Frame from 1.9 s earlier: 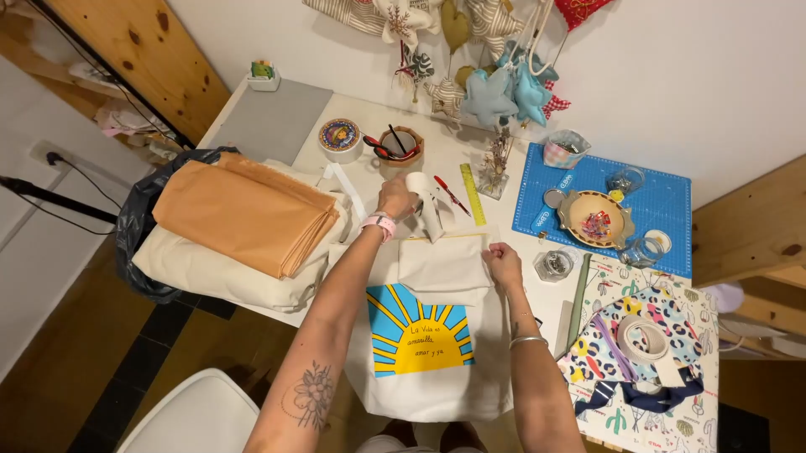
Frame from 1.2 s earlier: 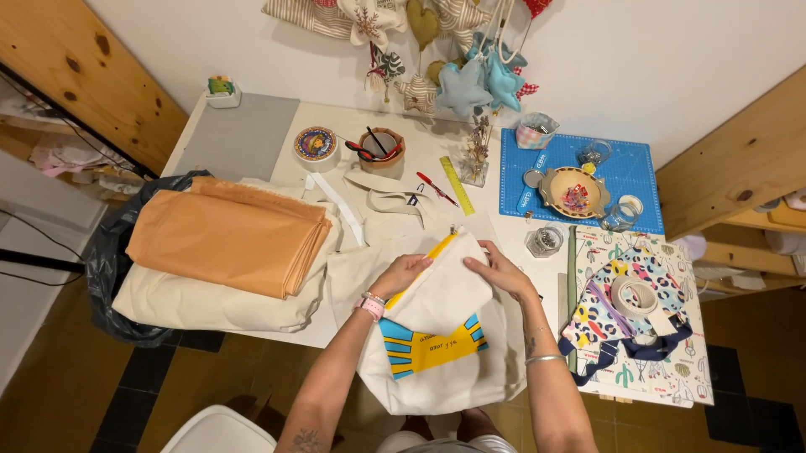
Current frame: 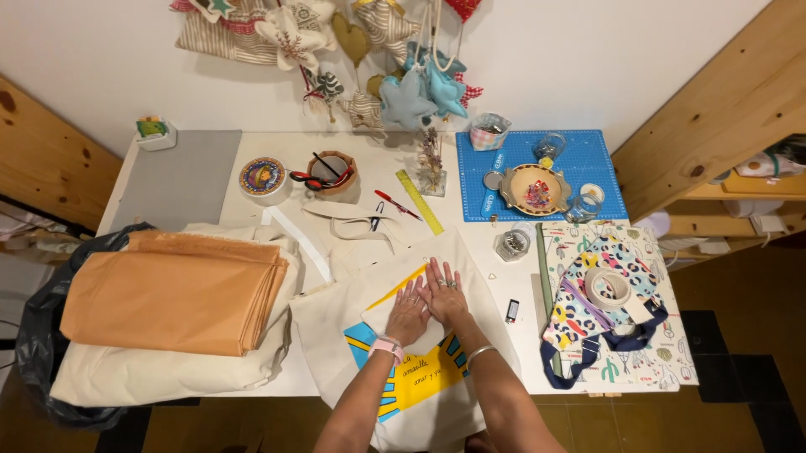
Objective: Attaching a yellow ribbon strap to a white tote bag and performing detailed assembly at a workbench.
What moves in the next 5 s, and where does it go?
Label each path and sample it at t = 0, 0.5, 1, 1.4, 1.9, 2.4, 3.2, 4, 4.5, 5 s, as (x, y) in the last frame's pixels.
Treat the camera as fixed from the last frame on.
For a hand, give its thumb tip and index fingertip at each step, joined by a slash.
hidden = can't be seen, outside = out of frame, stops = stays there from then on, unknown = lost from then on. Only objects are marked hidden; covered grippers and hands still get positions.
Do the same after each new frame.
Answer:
white pouch with yellow zipper: (413, 306) (415, 305) (430, 304) stops
left hand: (433, 309)/(431, 283) (445, 306)/(432, 279) (597, 359)/(563, 328) (732, 295)/(727, 288) outside outside outside outside outside outside
right hand: (414, 286)/(425, 266) (439, 317)/(440, 292) (696, 356)/(674, 329) outside outside outside outside outside outside outside

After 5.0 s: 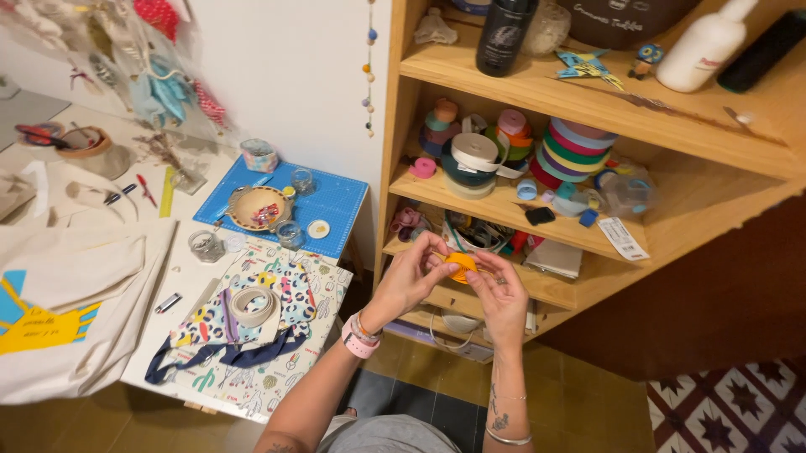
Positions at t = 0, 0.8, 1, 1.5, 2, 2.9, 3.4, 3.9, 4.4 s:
yellow ribbon roll: (461, 266) outside outside outside (31, 235) outside (30, 229) (16, 222) outside
left hand: (458, 268)/(449, 256) (9, 364)/(2, 356) outside outside (40, 262)/(43, 265) outside/(11, 179) (64, 224)/(72, 220) (44, 221)/(61, 217) outside
right hand: (466, 275)/(479, 250) (138, 314)/(131, 304) (83, 318)/(86, 307) (95, 255)/(101, 246) (136, 237)/(139, 232) (8, 202)/(11, 202) (92, 225)/(94, 230) (49, 227)/(59, 222) (81, 230)/(94, 224)

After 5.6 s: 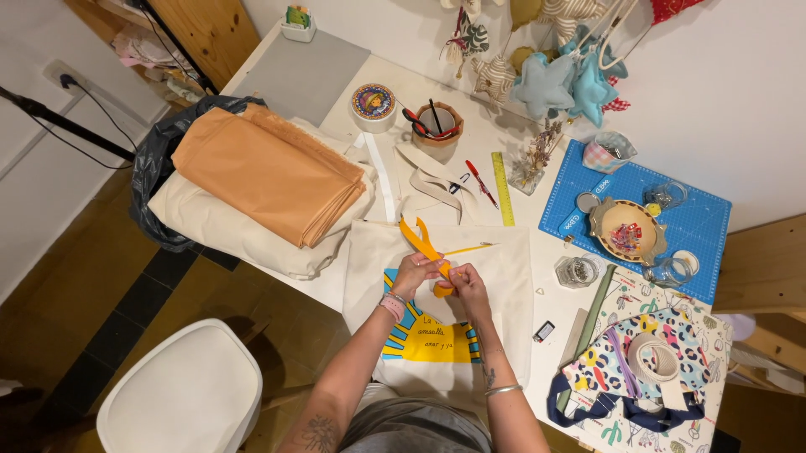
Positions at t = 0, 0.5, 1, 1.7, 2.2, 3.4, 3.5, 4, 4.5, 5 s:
yellow ribbon roll: (429, 250) (434, 251) (446, 252) (498, 269) (473, 253) (495, 289) (495, 290) (496, 291) (494, 287) (492, 272)
left hand: (446, 259)/(442, 253) (445, 251)/(440, 248) (400, 240)/(405, 241) (473, 267)/(461, 268) (444, 202)/(458, 196) (484, 254)/(487, 242) (485, 253)/(486, 240) (484, 251)/(475, 245) (472, 242)/(479, 235) (487, 246)/(490, 248)
right hand: (449, 268)/(449, 273) (453, 274)/(449, 267) (477, 278)/(467, 266) (544, 281)/(531, 273) (516, 279)/(512, 259) (488, 251)/(497, 252) stops

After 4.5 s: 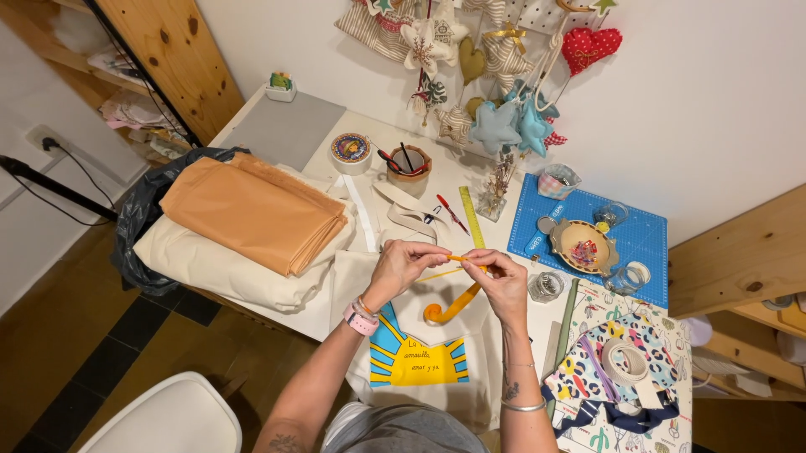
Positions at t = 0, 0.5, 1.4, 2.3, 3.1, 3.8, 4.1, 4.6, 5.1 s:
yellow ribbon roll: (466, 296) (464, 283) (470, 292) (480, 254) (483, 253) stops
left hand: (443, 257)/(449, 250) (457, 260)/(461, 263) (462, 259)/(460, 268) (471, 252)/(468, 258) (471, 252)/(467, 261) (475, 251)/(474, 257) (474, 250)/(474, 255) (478, 253)/(477, 259) (484, 252)/(484, 260)
right hand: (460, 263)/(467, 263) (461, 267)/(467, 264) (469, 264)/(474, 262) (486, 256)/(491, 254) stops

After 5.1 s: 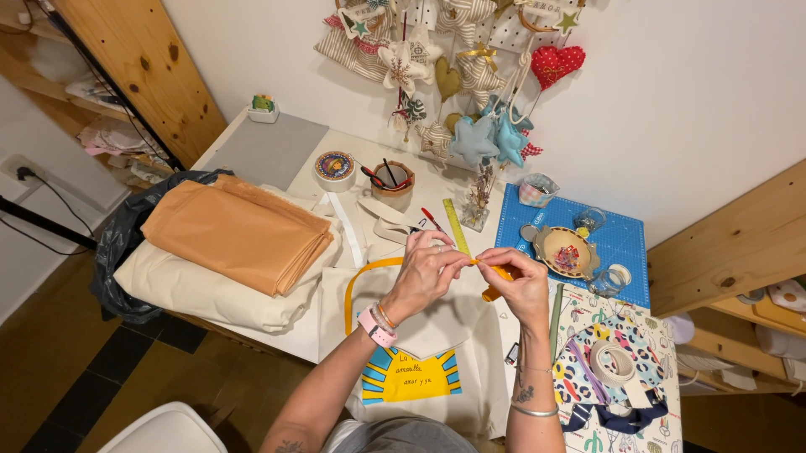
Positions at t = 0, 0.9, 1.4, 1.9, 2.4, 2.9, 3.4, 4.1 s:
yellow ribbon roll: (472, 262) (474, 257) (471, 264) (476, 265) (482, 268) (484, 263) (485, 276) (493, 277)
left hand: (467, 261)/(467, 269) (464, 261)/(461, 264) (463, 265)/(460, 267) (467, 267)/(465, 270) (473, 269)/(475, 269) (471, 264)/(469, 269) (478, 273)/(474, 277) (475, 271)/(475, 275)
right hand: (474, 265)/(479, 264) (531, 255)/(549, 237) (476, 267)/(480, 268) (481, 271)/(485, 270) (480, 270)/(484, 270) (543, 262)/(543, 258) (478, 279)/(483, 272) (478, 273)/(485, 271)

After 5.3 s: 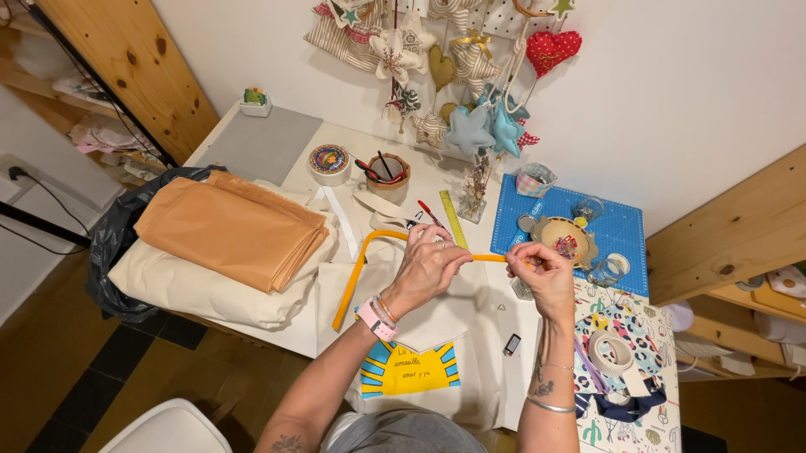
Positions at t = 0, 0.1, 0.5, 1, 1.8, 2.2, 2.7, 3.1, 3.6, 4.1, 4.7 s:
yellow ribbon roll: (484, 257) (489, 257) (491, 252) (488, 265) (504, 256) (468, 261) (529, 334) (522, 330) (523, 340) (524, 334) (522, 318)
white pouch with yellow zipper: (426, 320) (426, 320) (426, 320) (426, 320) (426, 320) (426, 320) (426, 320) (426, 320) (435, 316) (437, 310) (433, 296)
left hand: (470, 258)/(469, 259) (478, 261)/(480, 255) (482, 258)/(480, 263) (476, 261)/(476, 263) (429, 250)/(431, 253) (451, 258)/(447, 267) (435, 265)/(429, 272) (448, 269)/(441, 276) (452, 281)/(452, 276) (467, 275)/(462, 275) (460, 269)/(457, 257)
right hand: (505, 256)/(514, 261) (499, 256)/(508, 260) (570, 239)/(545, 226) (497, 269)/(503, 266) (594, 266)/(595, 258) (484, 263)/(478, 264) (434, 271)/(428, 259) (452, 269)/(442, 265) (465, 291)/(463, 292) (462, 287)/(462, 290) (468, 269)/(464, 269)

